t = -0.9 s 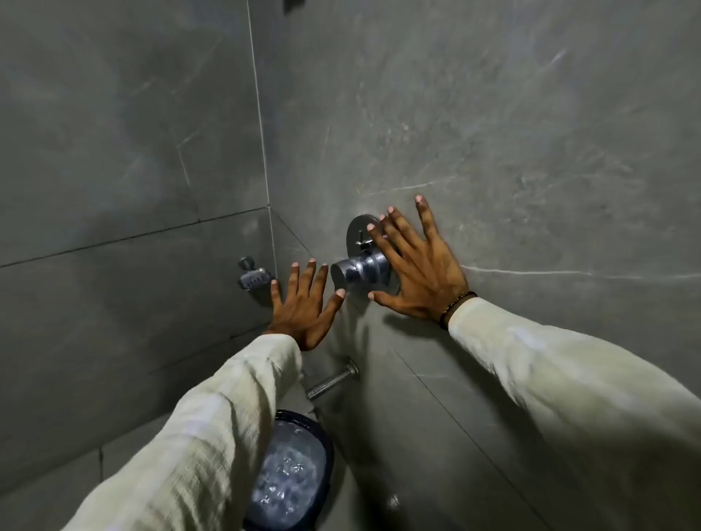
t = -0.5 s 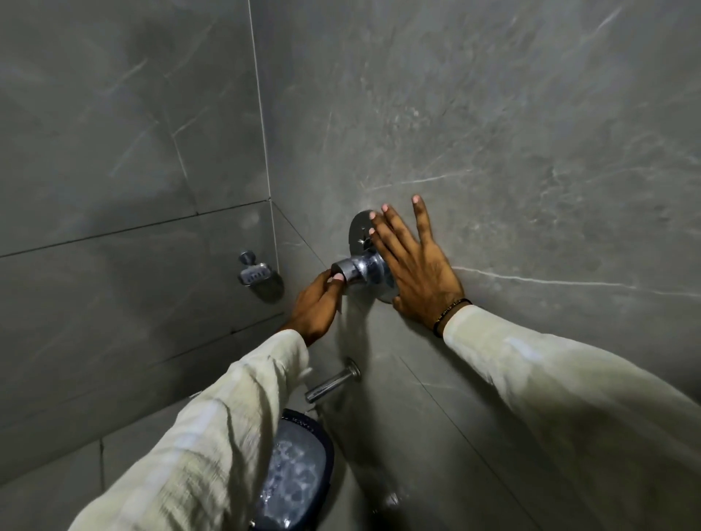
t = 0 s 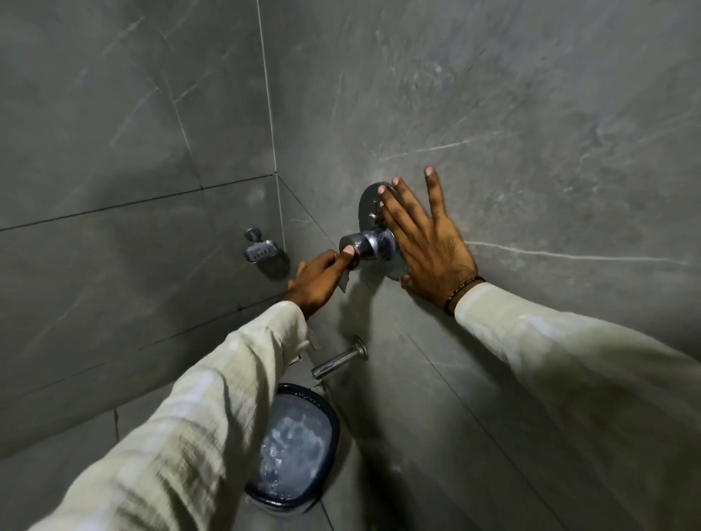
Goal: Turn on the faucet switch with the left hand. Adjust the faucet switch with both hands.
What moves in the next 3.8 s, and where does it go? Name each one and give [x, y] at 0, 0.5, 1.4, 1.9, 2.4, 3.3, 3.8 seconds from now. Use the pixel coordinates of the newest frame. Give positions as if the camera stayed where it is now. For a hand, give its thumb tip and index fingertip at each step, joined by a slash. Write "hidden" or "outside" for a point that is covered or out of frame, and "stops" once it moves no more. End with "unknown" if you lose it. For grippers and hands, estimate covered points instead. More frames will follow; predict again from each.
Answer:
chrome faucet lever handle: [355, 247] [356, 248] [355, 248] [355, 246] [365, 238] [375, 238] [378, 243]
left hand: [346, 245]/[349, 269] [346, 241]/[346, 268] [354, 241]/[346, 270] [363, 234]/[354, 227] [378, 220]/[371, 215] [372, 224]/[378, 225] [371, 240]/[375, 217]
right hand: [391, 266]/[379, 199] [390, 272]/[379, 202] [391, 272]/[378, 200] [391, 270]/[379, 200] [391, 268]/[376, 201] [393, 262]/[391, 188] [392, 264]/[388, 193]

